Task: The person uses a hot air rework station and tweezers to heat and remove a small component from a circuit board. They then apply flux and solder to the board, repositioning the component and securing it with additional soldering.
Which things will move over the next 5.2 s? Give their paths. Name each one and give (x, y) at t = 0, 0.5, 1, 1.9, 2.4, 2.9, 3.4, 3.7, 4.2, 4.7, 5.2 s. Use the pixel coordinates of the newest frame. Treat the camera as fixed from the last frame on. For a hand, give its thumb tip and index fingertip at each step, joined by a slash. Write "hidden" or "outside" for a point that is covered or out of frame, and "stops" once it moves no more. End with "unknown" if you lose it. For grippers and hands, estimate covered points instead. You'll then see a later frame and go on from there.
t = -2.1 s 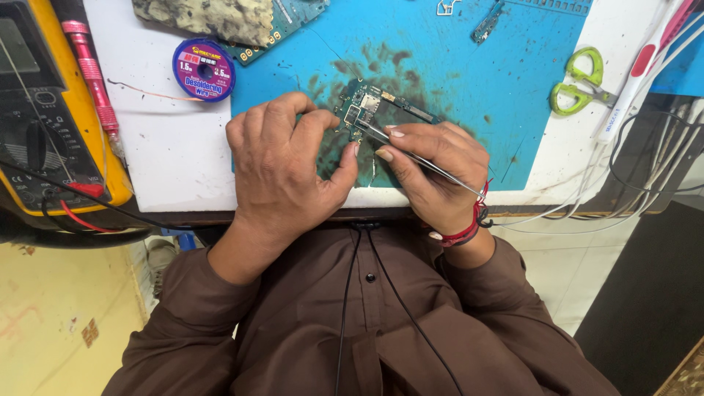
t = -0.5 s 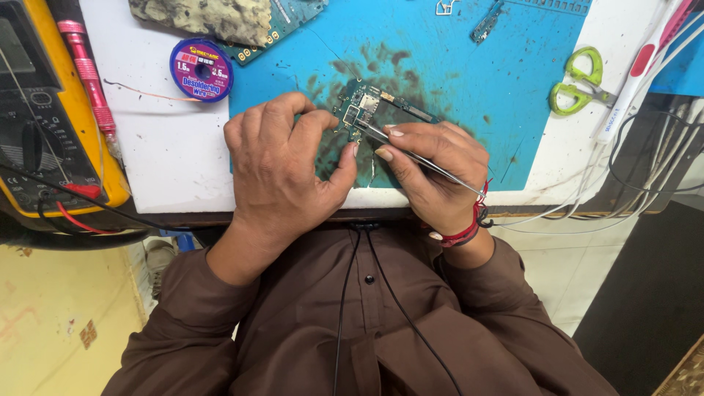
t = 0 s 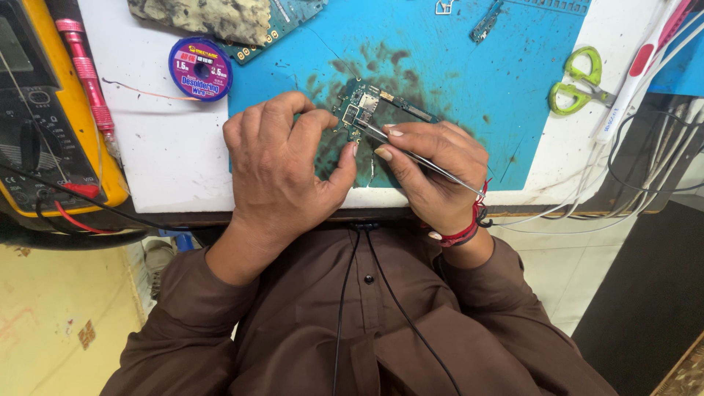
metal tweezers: (420, 160) (420, 159) (421, 158) (434, 154) (459, 155) (402, 197) (317, 168) (301, 215) (471, 146) (441, 158) (434, 157)
black and yellow hot air gun: hidden hidden hidden hidden outside outside (327, 148) (291, 169) (269, 42) (256, 52) (249, 49)
left hand: (351, 147)/(330, 119) (352, 146)/(331, 118) (353, 146)/(329, 119) (344, 159)/(326, 142) (18, 216)/outside outside (348, 339)/(344, 336) (253, 277)/(208, 165) outside outside outside/(274, 22)
right hand: (381, 149)/(394, 138) (380, 149)/(394, 138) (381, 148)/(394, 137) (396, 144)/(415, 131) (434, 140)/(438, 118) (375, 189)/(371, 201) (309, 184)/(293, 183) (295, 237)/(291, 226) (445, 143)/(463, 114) (413, 147)/(426, 134) (408, 148)/(419, 137)

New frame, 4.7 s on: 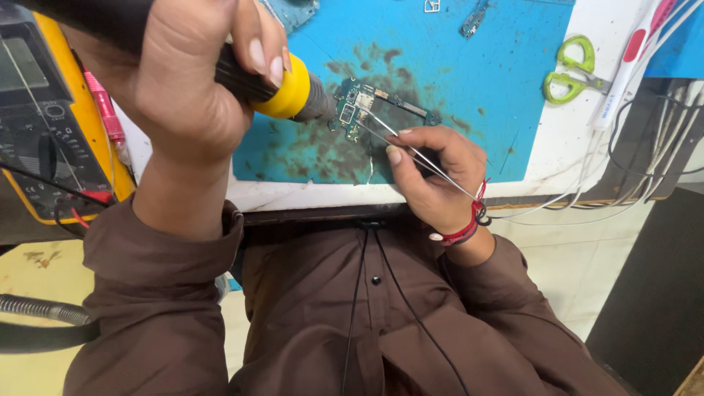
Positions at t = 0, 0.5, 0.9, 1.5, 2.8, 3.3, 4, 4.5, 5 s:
left hand: outside outside/(240, 41) outside/(242, 36) outside/(243, 41) outside/(244, 40) outside/(242, 39) stops

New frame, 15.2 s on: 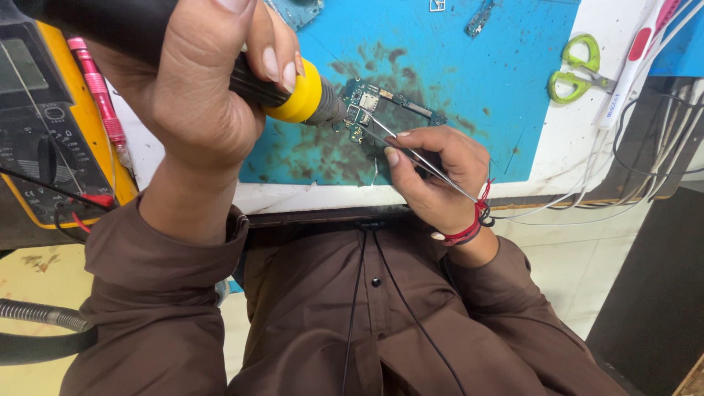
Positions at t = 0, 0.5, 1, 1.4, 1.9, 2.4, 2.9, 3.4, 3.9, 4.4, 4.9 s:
metal tweezers: (420, 161) (422, 159) (422, 159) (421, 160) (421, 157) (424, 157) (428, 149) stops
black and yellow hot air gun: (228, 70) (227, 70) (230, 70) (230, 70) (208, 63) (189, 61) (192, 67) (210, 69) stops
left hand: outside/(246, 33) outside/(250, 34) outside/(248, 30) outside/(251, 30) (188, 1)/(221, 27) outside/(205, 24) outside/(204, 16) (198, 6)/outside (200, 6)/outside (202, 16)/outside (198, 15)/outside

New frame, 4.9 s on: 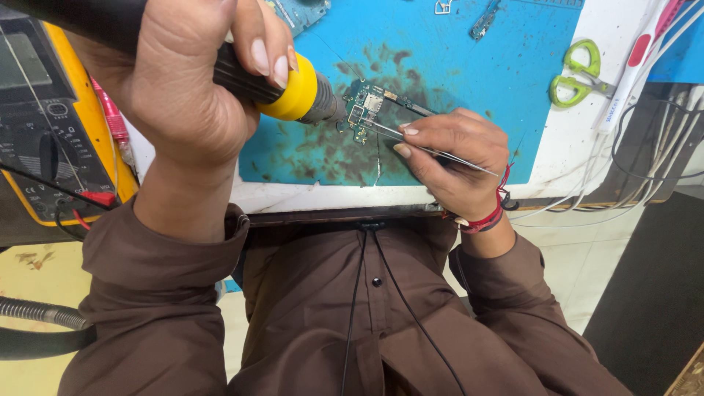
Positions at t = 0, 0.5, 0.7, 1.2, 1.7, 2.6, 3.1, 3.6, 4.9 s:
black and yellow hot air gun: (220, 65) (219, 65) (220, 64) (219, 66) (224, 68) (234, 71) stops
left hand: (208, 11)/outside (206, 11)/(241, 29) (207, 8)/(242, 39) (208, 11)/(242, 27) outside/(235, 26) outside/(251, 38) outside/(250, 37) outside/(244, 36) outside/(245, 33)

